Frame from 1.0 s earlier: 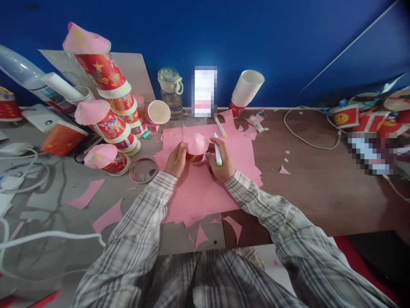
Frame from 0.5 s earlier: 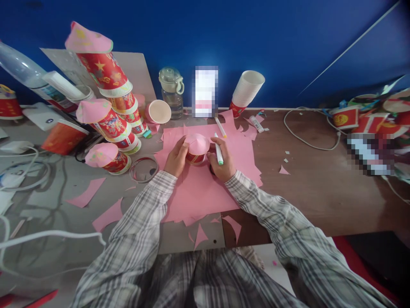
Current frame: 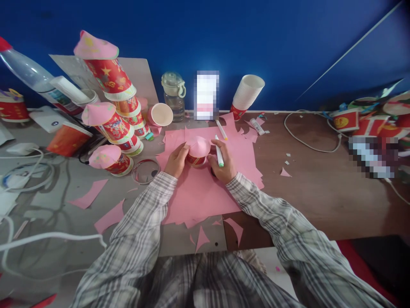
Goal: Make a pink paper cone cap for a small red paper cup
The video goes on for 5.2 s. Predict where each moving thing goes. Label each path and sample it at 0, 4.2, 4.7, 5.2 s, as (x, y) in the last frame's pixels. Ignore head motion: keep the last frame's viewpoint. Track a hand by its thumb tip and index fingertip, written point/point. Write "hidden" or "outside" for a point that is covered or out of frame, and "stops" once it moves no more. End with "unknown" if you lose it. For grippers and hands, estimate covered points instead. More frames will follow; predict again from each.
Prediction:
white marker with green end: (219, 154) (217, 169) stops
right hand: (203, 157)/(208, 142) (207, 169)/(202, 160) (204, 166)/(199, 156) (204, 167)/(199, 158)

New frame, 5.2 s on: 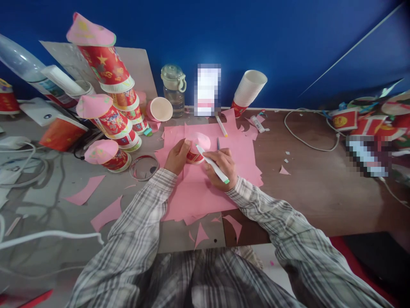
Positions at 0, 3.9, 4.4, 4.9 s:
white marker with green end: (214, 166) (217, 175) (213, 177) (209, 174)
right hand: (204, 164)/(199, 155) (205, 169)/(203, 162) (199, 172)/(197, 165) (198, 170)/(195, 164)

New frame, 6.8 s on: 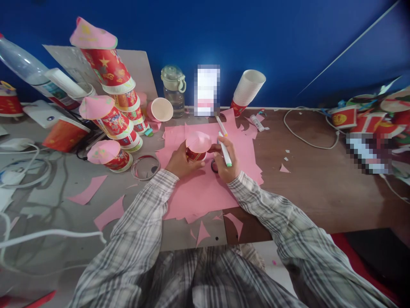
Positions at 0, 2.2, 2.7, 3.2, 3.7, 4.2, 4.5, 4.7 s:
white marker with green end: (225, 151) hidden (227, 172) (235, 148) (240, 134) (232, 131) (228, 131) (228, 131)
yellow marker cap: hidden (193, 157) (194, 157) (199, 162) (236, 117) (228, 119) stops

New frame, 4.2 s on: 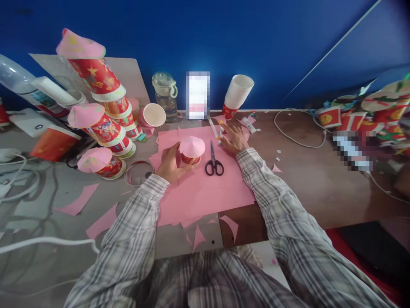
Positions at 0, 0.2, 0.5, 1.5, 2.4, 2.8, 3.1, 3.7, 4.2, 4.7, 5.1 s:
white marker with yellow end: (213, 129) (213, 129) (213, 129) (236, 136) (216, 178) (216, 181) (213, 181) (211, 180) stops
left hand: (193, 168)/(182, 143) (195, 166)/(183, 144) (197, 165)/(185, 148) stops
right hand: (220, 135)/(221, 123) (221, 144)/(213, 143) (213, 159)/(207, 159) (227, 119)/(223, 124) (200, 190)/(197, 180) (199, 183)/(196, 179) (202, 180)/(196, 176) (202, 178)/(197, 175) (203, 178)/(197, 175) (201, 180)/(197, 175) (198, 178)/(195, 175)

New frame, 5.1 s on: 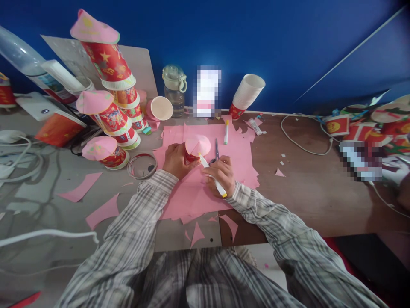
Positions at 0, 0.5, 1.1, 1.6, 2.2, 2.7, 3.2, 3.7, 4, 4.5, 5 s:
right hand: (201, 175)/(199, 171) (201, 176)/(198, 173) (202, 176)/(201, 173) (211, 172)/(205, 167) (208, 172)/(203, 168) stops

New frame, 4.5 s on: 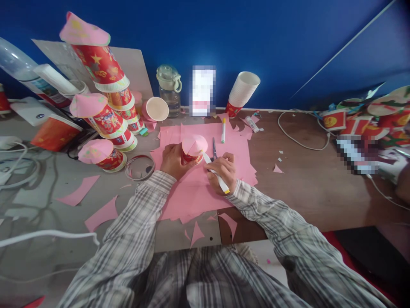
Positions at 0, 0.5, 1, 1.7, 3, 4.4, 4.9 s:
right hand: (204, 173)/(199, 168) (204, 173)/(200, 168) (206, 173)/(201, 168) (212, 169)/(208, 163) (204, 176)/(198, 165) (201, 177)/(196, 167) (201, 176)/(196, 165)

